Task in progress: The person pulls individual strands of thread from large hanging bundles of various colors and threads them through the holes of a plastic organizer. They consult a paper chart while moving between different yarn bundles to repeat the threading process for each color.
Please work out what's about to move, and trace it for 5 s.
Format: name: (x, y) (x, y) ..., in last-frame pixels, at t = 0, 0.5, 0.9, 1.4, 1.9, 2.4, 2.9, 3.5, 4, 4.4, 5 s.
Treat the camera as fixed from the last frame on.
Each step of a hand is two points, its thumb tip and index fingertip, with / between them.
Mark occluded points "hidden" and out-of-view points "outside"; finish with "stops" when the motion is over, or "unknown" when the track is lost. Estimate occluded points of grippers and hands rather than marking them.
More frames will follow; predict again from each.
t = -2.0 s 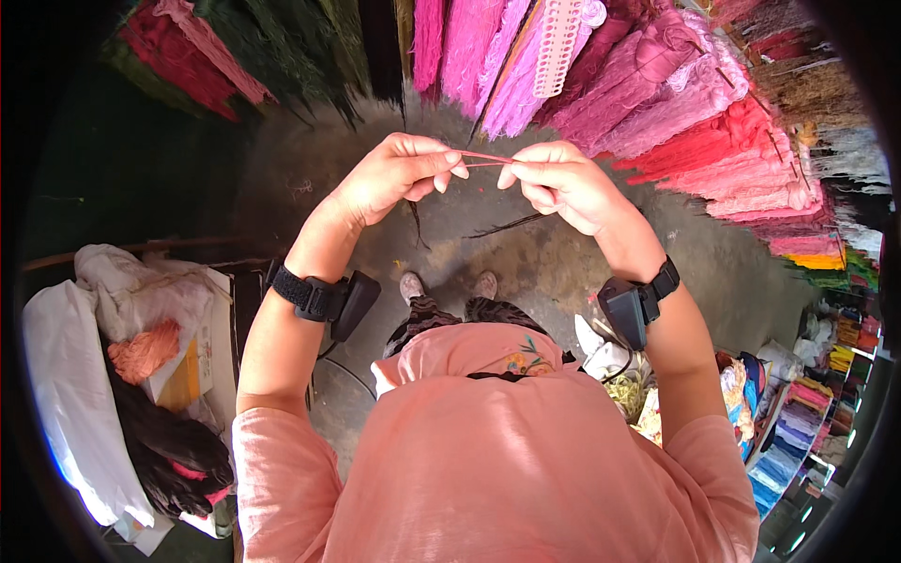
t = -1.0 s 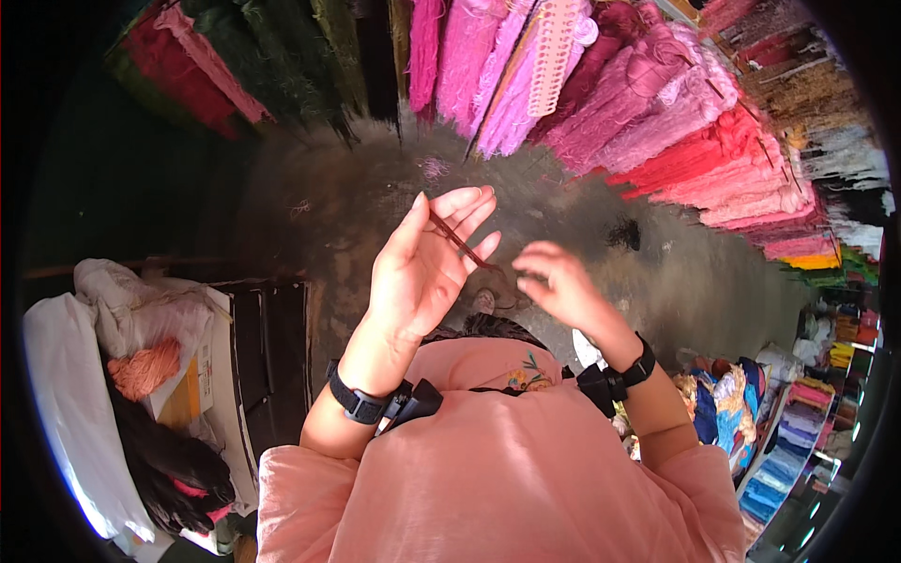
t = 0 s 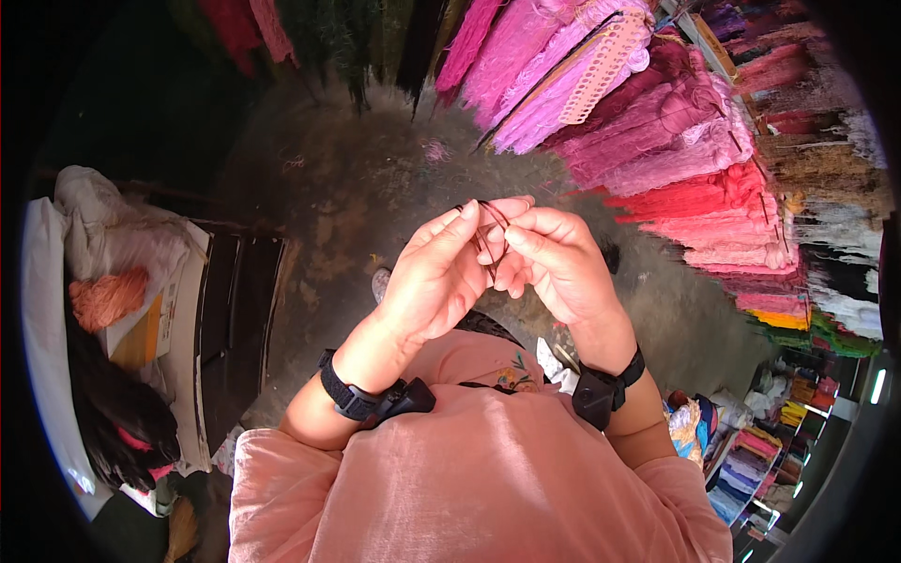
dark red thread strands: (491, 225) (497, 234) (503, 172) (500, 113) (510, 151) (591, 89) (598, 57) (593, 56) (594, 56) (575, 54) (586, 67)
left hand: (461, 196)/(522, 205) (464, 193)/(530, 208) (481, 156)/(517, 168) (493, 141)/(509, 115) (506, 144)/(498, 136) (588, 89)/(591, 85) (575, 60)/(574, 57) (581, 60)/(583, 53) (586, 60)/(589, 56) (557, 53)/(561, 48) (585, 62)/(600, 60)
right hand: (518, 228)/(499, 238) (527, 234)/(516, 235) (525, 178)/(515, 186) (524, 132)/(532, 146) (523, 165)/(520, 161) (589, 106)/(602, 89) (621, 71)/(621, 67) (609, 63)/(613, 58) (608, 64)/(611, 58) (602, 74)/(601, 72) (607, 88)/(605, 87)

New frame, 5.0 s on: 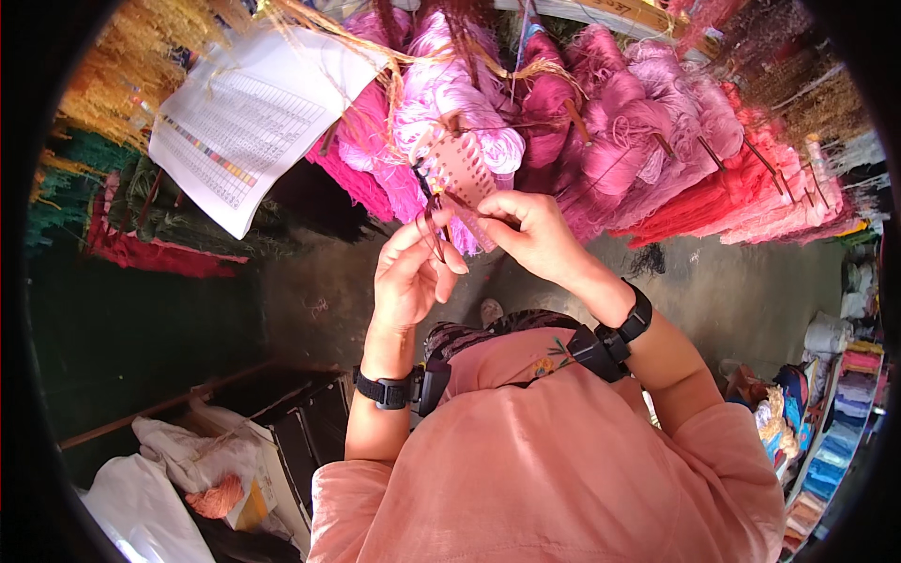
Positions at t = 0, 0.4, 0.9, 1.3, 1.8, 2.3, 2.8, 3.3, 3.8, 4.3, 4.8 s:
dark red thread strands: (438, 229) (438, 222) (397, 254) (354, 284) (352, 277) hidden hidden hidden hidden hidden hidden
pink plastic thread organizer: (462, 183) (465, 188) (454, 220) (467, 214) (474, 210) (489, 250) (516, 291) (514, 290) (513, 293) (518, 293) (510, 270)
paper color chart: (256, 120) (256, 120) (256, 120) (256, 120) (256, 120) (251, 132) (272, 161) (276, 182) stops
left hand: (423, 241)/(444, 215) (435, 228)/(449, 234) (361, 269)/(370, 259) (256, 338)/(263, 354) (283, 370)/(291, 367) (213, 181)/(233, 172) (237, 251)/(233, 219) (248, 263)/(244, 233) (252, 245)/(260, 226) unknown
right hand: (485, 222)/(484, 220) (491, 197)/(490, 184) (465, 209)/(467, 216) (474, 196)/(478, 208) (486, 183)/(493, 197) (506, 232)/(508, 237) (508, 218)/(499, 210) (522, 220)/(514, 229) (518, 220)/(515, 236) (523, 222)/(523, 237) (514, 227)/(514, 237)

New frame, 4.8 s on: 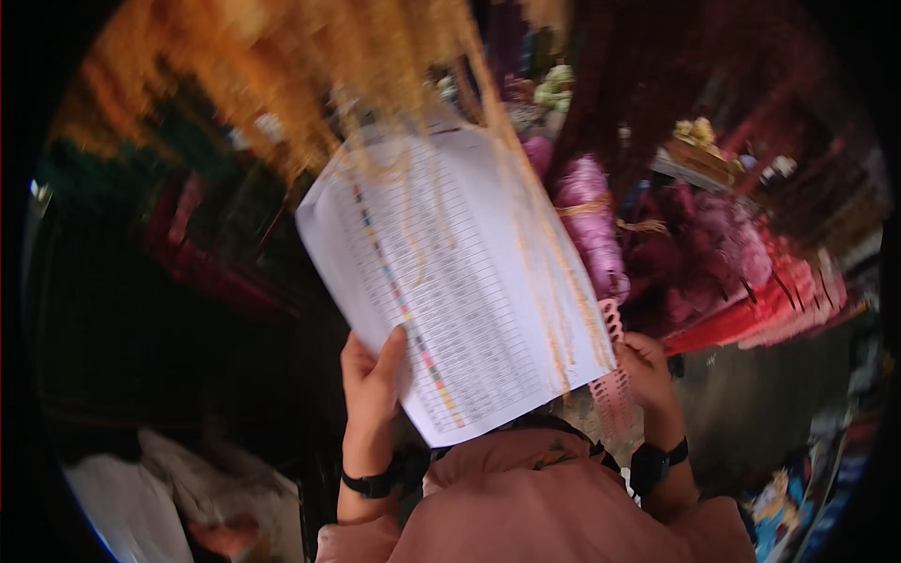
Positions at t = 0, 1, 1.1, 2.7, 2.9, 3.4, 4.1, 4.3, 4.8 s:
pink plastic thread organizer: (611, 377) (666, 442) (676, 440) (770, 341) (793, 358) (783, 229) (821, 267) stops
paper color chart: (453, 281) (620, 347) (641, 357) (737, 244) (780, 178) stops
left hand: (397, 332)/(394, 313) (506, 410)/(506, 402) (531, 418)/(530, 411) (713, 286)/(701, 265) (741, 287)/(734, 272) (763, 344)/(762, 341) unknown
right hand: (614, 345)/(612, 351) (662, 431)/(656, 427) (670, 430)/(664, 426) (770, 329)/(766, 326) (788, 347)/(785, 350) (783, 208)/(778, 210) unknown

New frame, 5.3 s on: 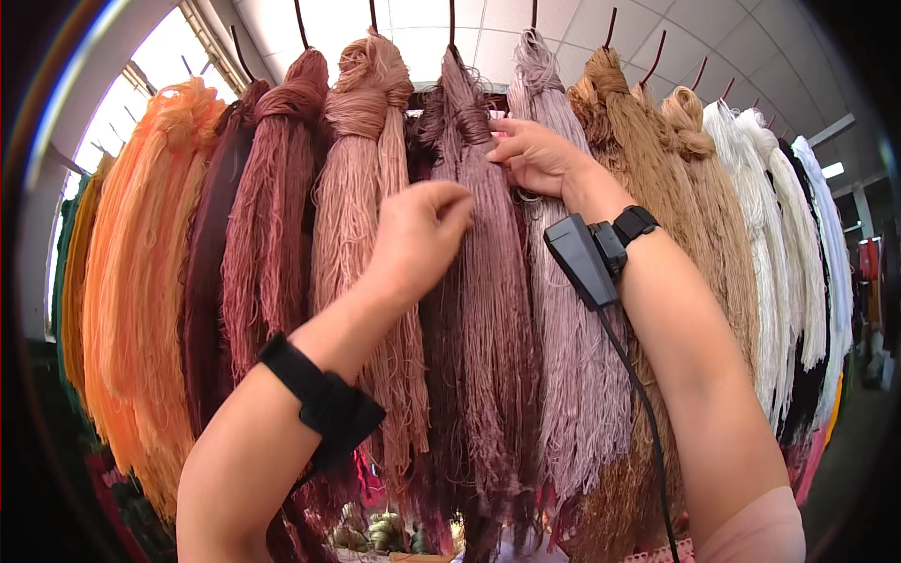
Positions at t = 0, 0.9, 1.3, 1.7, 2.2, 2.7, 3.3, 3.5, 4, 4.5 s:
left hand: (467, 201)/(464, 198) (461, 154)/(460, 153) (443, 127)/(436, 128) (459, 137)/(452, 131) (458, 134)/(450, 135) (462, 122)/(459, 132) (434, 132)/(426, 125) (452, 143)/(444, 134) (451, 125)/(452, 128) (456, 119)/(449, 121)
right hand: (490, 154)/(480, 126) (455, 126)/(441, 133) (469, 172)/(450, 155) (475, 180)/(455, 163) (475, 182)/(454, 162) (471, 176)/(455, 161) (467, 183)/(449, 168) (471, 182)/(453, 166) stops

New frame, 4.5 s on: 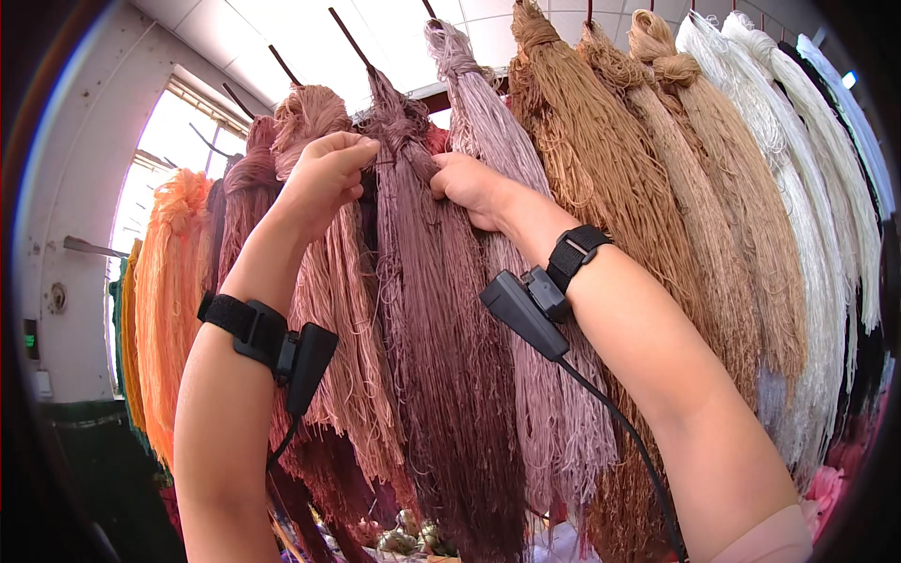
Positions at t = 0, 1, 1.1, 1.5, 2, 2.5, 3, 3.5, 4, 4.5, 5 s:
mauve thread strands: (380, 155) (378, 139) (380, 141) (354, 185) (361, 391) hidden hidden hidden outside outside outside
left hand: (374, 143)/(372, 146) (379, 138)/(381, 141) (363, 133)/(368, 137) (344, 194)/(353, 204) (355, 473)/(365, 473) unknown
right hand: (427, 193)/(407, 181) (424, 191)/(402, 182) (422, 191)/(400, 184) (396, 184)/(390, 189) (407, 166)/(401, 153) (426, 194)/(427, 173) (350, 227)/(335, 198) (310, 552)/(317, 543) outside outside outside

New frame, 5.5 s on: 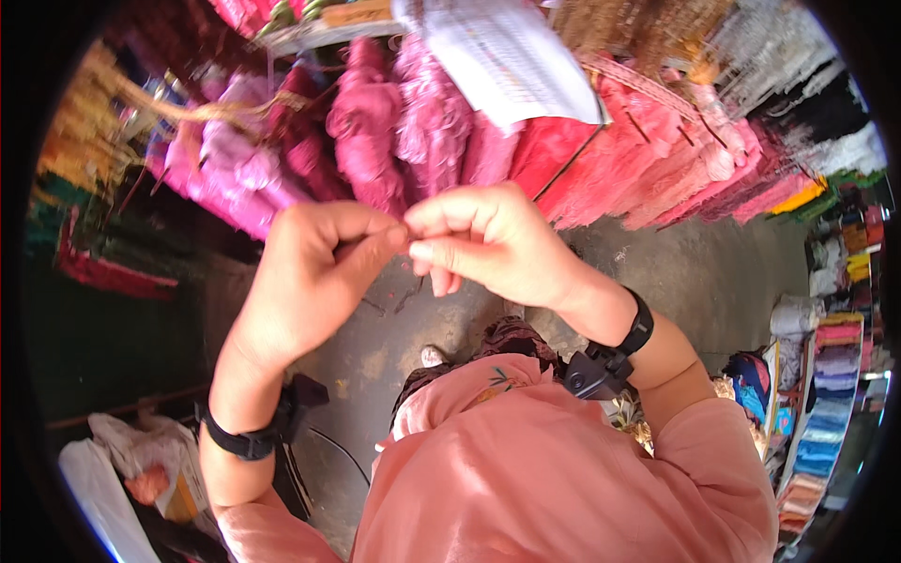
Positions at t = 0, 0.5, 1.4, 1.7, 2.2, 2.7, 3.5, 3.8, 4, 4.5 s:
pink plastic thread organizer: (650, 87) (650, 87) (650, 87) (650, 87) (650, 87) (650, 87) (642, 93) (627, 88) stops
mauve thread strands: (408, 239) (557, 225) (565, 229) (586, 184) (654, 161) (675, 138) (604, 88) (599, 85) (596, 92) (617, 87)
left hand: (394, 243)/(400, 248) (544, 240)/(555, 249) (548, 235)/(550, 223) (586, 197)/(581, 172) (650, 165)/(649, 163) (675, 141)/(673, 134) (605, 89)/(609, 91) (601, 88)/(606, 93) (592, 102)/(592, 102) (611, 94)/(613, 84)
right hand: (420, 245)/(407, 246) (572, 219)/(567, 222) (578, 234)/(570, 237) (599, 184)/(591, 188) (660, 162)/(657, 165) (680, 147)/(684, 137) (611, 75)/(614, 78) (609, 79)/(604, 79) (610, 86)/(609, 86) (634, 89)/(623, 81)

